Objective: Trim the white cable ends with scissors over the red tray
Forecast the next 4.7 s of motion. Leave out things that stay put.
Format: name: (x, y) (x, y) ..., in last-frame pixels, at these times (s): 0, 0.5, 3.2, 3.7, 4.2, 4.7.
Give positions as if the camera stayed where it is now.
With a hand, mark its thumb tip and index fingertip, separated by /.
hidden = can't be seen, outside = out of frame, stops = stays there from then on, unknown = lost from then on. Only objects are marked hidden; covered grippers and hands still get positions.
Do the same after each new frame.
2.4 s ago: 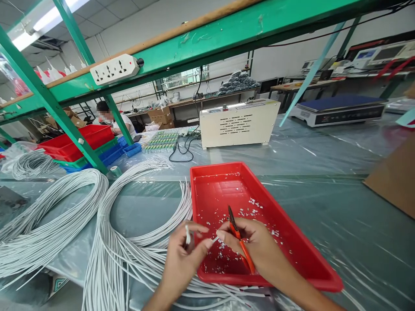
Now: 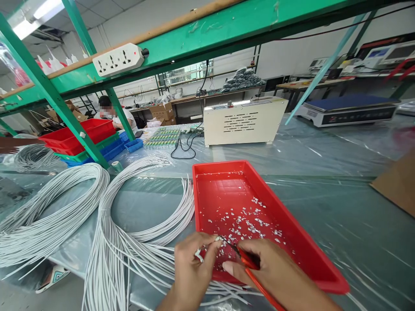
red-handled scissors: (247, 260) (243, 245) hidden hidden hidden (234, 267)
small bunch of white cables: (204, 251) (203, 253) (188, 242) (187, 242) (191, 245) (194, 247)
left hand: (218, 244)/(221, 244) (217, 246)/(224, 253) (201, 235)/(203, 251) (202, 236)/(204, 252) (203, 240)/(207, 254) (207, 243)/(210, 259)
right hand: (228, 262)/(253, 270) (226, 231)/(225, 240) unknown

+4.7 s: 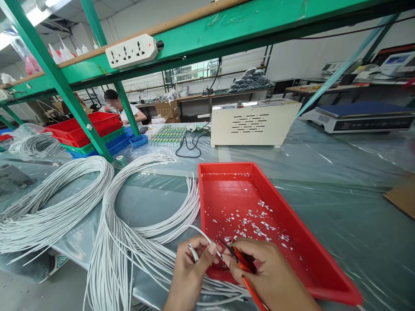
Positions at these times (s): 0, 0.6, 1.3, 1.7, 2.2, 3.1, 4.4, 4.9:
red-handled scissors: (243, 269) (226, 258) (249, 226) (247, 263) (232, 262) (248, 260) (247, 241) (254, 242)
small bunch of white cables: (202, 245) (196, 242) (195, 238) (198, 245) (201, 249) (201, 243) (207, 233) (205, 219)
left hand: (216, 243)/(218, 259) (209, 242)/(214, 246) (211, 235)/(207, 252) (215, 242)/(216, 251) (219, 246)/(223, 258) (215, 242)/(214, 247) (224, 229)/(229, 248) (217, 222)/(210, 225)
right hand: (230, 261)/(246, 276) (213, 263)/(231, 280) (249, 230)/(248, 230) (223, 250)/(224, 258) (240, 264)/(243, 271) (242, 252)/(233, 256) (224, 230)/(222, 233) unknown

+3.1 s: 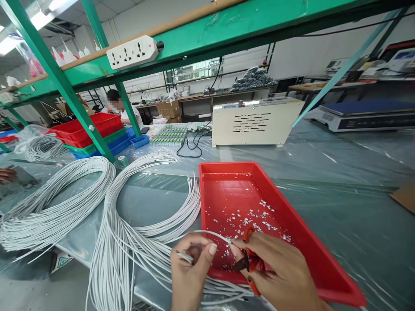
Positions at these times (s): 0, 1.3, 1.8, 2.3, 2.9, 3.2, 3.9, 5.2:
red-handled scissors: (248, 259) (247, 241) (254, 242) (262, 243) (250, 218) (254, 229) (252, 244) (254, 249)
small bunch of white cables: (201, 242) (207, 232) (205, 218) (217, 219) (209, 226) (216, 224) (220, 234) (225, 243)
left hand: (214, 242)/(214, 247) (224, 228)/(229, 247) (216, 222)/(210, 225) (226, 223)/(225, 232) (218, 216)/(218, 215) (227, 222)/(232, 221) (233, 228)/(239, 251) (231, 238)/(235, 235)
right hand: (242, 252)/(233, 255) (224, 229)/(221, 232) unknown

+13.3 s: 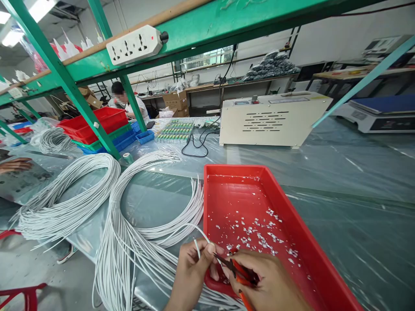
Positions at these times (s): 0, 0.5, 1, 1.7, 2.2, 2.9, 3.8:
red-handled scissors: (239, 275) (240, 264) (230, 252) (239, 251) (241, 251) (234, 269) (258, 233)
left hand: (215, 241)/(226, 255) (212, 242)/(226, 258) (207, 240)/(216, 248) (214, 250)/(221, 253) (214, 249)/(220, 253) (205, 234)/(207, 255) (211, 241)/(222, 257)
right hand: (234, 274)/(241, 286) (229, 268)/(236, 277) (217, 260)/(225, 273) (225, 248)/(238, 272) (226, 250)/(238, 272) (233, 259)/(215, 260) (268, 232)/(260, 235)

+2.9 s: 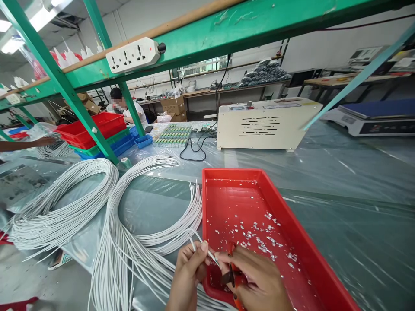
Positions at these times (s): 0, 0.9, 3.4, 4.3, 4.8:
red-handled scissors: (234, 276) (258, 238) hidden (258, 271) (259, 273)
small bunch of white cables: (201, 245) (205, 248) (220, 256) (227, 258) (228, 262)
left hand: (205, 240)/(207, 261) (211, 247)/(222, 264) (224, 257)/(228, 255) (233, 258)/(239, 266) (236, 260)/(243, 266)
right hand: (233, 265)/(216, 266) (267, 237)/(259, 240) unknown

